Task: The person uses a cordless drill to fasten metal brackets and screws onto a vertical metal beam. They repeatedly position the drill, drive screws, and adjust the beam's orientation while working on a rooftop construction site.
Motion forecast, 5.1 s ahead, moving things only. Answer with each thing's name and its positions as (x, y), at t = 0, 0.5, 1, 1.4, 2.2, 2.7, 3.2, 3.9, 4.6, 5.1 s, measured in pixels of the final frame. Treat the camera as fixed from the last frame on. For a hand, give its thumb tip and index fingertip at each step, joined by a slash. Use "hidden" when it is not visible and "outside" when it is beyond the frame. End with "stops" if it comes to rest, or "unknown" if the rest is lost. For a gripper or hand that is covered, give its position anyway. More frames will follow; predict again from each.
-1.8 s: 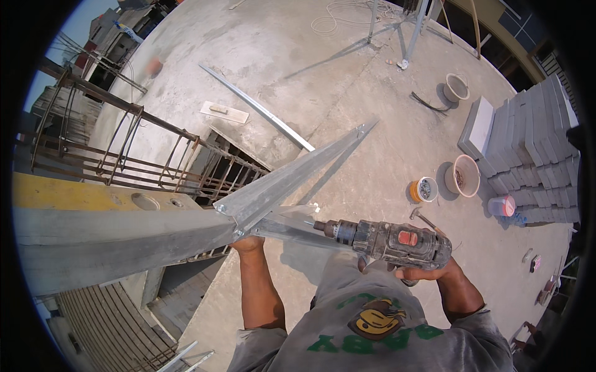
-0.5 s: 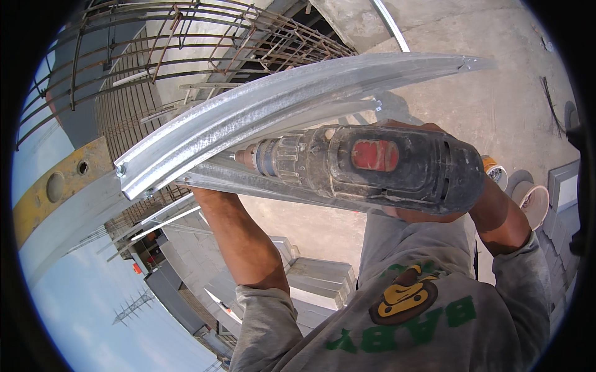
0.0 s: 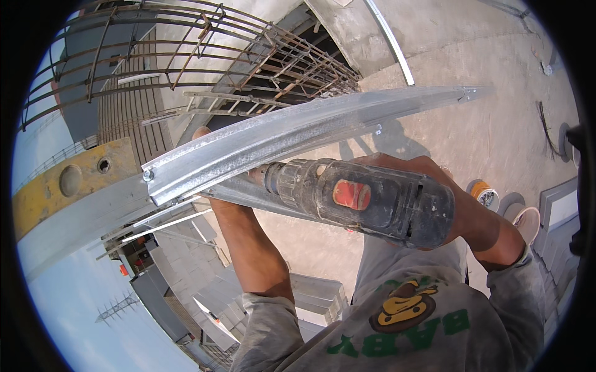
cordless drill: (363, 197) (365, 199) (373, 198) (378, 195) (395, 212) (369, 219) (366, 209) (364, 205) (366, 223) (366, 211)
left hand: (204, 131)/(212, 141) (219, 143)/(216, 157) (195, 148)/(226, 154) (177, 166)/(235, 162) (177, 158)/(231, 168) (164, 156)/(217, 173) (165, 158)/(214, 167) (161, 154)/(209, 161) stops
right hand: (377, 240)/(350, 188) (371, 245)/(351, 185) (370, 245)/(376, 190) (373, 253)/(379, 193) (399, 250)/(384, 211) (383, 251)/(363, 198) (375, 251)/(364, 191) (370, 261)/(358, 196) (373, 272)/(357, 208) (372, 263)/(355, 205)

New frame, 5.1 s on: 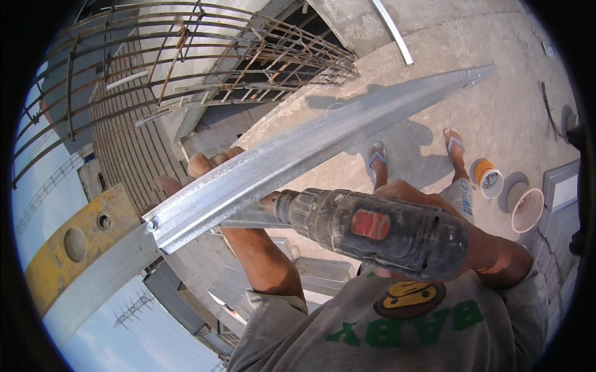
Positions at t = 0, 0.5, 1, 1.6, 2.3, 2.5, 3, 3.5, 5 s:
cordless drill: (377, 231) (379, 240) (379, 231) (433, 226) (449, 123) (415, 79) (369, 89) (327, 82) (293, 77)
left hand: (157, 179)/(206, 182) (157, 182)/(206, 184) (156, 184)/(205, 185) (156, 200)/(214, 195) (156, 205)/(219, 183) (160, 215)/(218, 182) (158, 215)/(218, 174) (162, 228)/(222, 171) (164, 219)/(228, 183)
right hand: (384, 281)/(365, 225) (387, 290)/(366, 225) (381, 283)/(365, 232) (447, 239)/(413, 205) (400, 148)/(388, 109) (380, 132)/(362, 99) (351, 121)/(319, 95) (323, 100)/(292, 89) (303, 58)/(271, 69)

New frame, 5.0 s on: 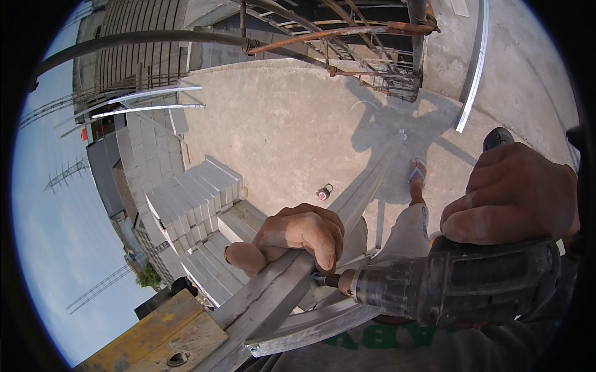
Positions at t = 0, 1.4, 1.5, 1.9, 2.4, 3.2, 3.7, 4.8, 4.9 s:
cordless drill: (458, 284) (483, 319) (470, 328) (430, 303) (411, 270) (407, 274) (409, 278) (408, 289) (407, 290)
left hand: (204, 259)/(322, 268) (224, 240)/(319, 267) (229, 225)/(318, 260) (241, 207)/(324, 247) (231, 226)/(317, 265) (239, 227)/(315, 268) (248, 232)/(317, 268) stops
right hand: (472, 253)/(451, 224) (471, 313)/(482, 292) (453, 322)/(467, 304) (403, 323)/(418, 301) (410, 276)/(416, 266) (411, 277)/(417, 269) (407, 289)/(414, 271) (405, 294)/(407, 277) (404, 296)/(406, 278)

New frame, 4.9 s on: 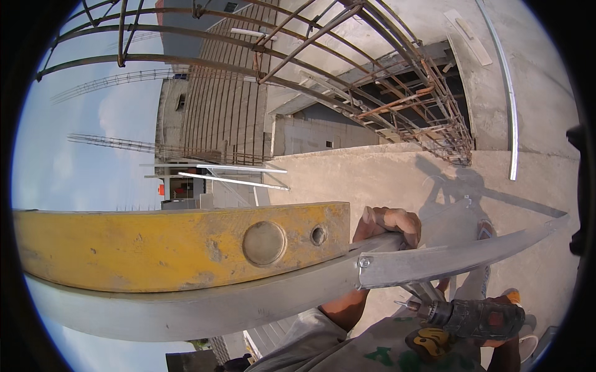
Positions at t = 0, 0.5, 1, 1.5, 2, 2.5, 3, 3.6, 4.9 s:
cordless drill: (477, 318) (449, 337) (449, 338) (464, 309) (464, 307) (470, 305) (463, 310) (465, 308) (458, 312)
left hand: (358, 206)/(405, 246) (353, 187)/(394, 227) (348, 179)/(383, 215) (336, 185)/(365, 220) (335, 193)/(382, 231) (337, 194)/(382, 236) (343, 197)/(393, 238) (353, 202)/(399, 240) (339, 195)/(394, 230)
right hand: (475, 323)/(476, 307) (426, 360)/(445, 326) (427, 361)/(450, 327) (449, 339)/(464, 305) (452, 341)/(464, 299) (457, 331)/(467, 305) (447, 337)/(458, 305) (452, 329)/(460, 299) (445, 342)/(457, 304)

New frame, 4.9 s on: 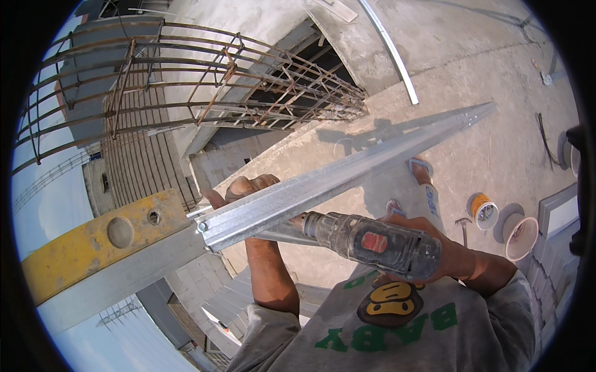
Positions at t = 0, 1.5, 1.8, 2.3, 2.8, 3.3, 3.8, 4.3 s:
cordless drill: (375, 245) (376, 243) (378, 241) (380, 232) (376, 239) (376, 239) (381, 235) (382, 245)
left hand: (202, 196)/(252, 201) (204, 194)/(251, 205) (203, 191)/(250, 208) (207, 192)/(252, 203) (206, 193)/(249, 200) (211, 192)/(258, 204) (216, 194)/(266, 206) (214, 197)/(269, 209)
right hand: (384, 281)/(367, 238) (387, 283)/(371, 238) (387, 279)/(372, 246) (384, 276)/(375, 240) (377, 279)/(369, 238) (383, 282)/(372, 236) (386, 275)/(376, 226) (384, 279)/(378, 230)

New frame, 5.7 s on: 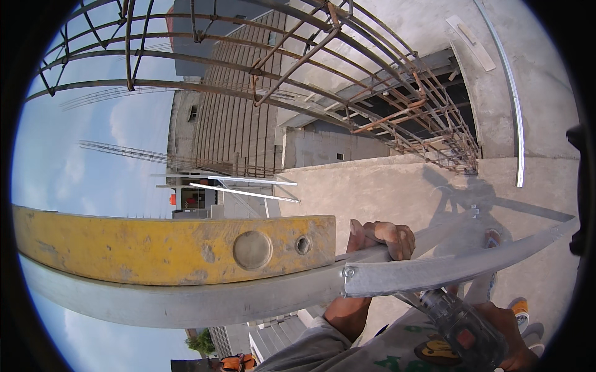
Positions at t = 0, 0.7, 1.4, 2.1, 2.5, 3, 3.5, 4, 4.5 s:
left hand: (345, 224)/(396, 261) (349, 227)/(394, 265) (349, 227)/(394, 267) (331, 221)/(375, 252) (333, 212)/(376, 250) (331, 214)/(367, 250) (330, 214)/(374, 252) (330, 214)/(375, 250) (337, 224)/(379, 243)
right hand: (456, 336)/(464, 314) (455, 338)/(469, 319) (457, 336)/(463, 318) (457, 360)/(468, 320) (448, 360)/(464, 322) (446, 360)/(462, 324) (448, 361)/(463, 324) (449, 360)/(463, 327) (453, 355)/(466, 326)

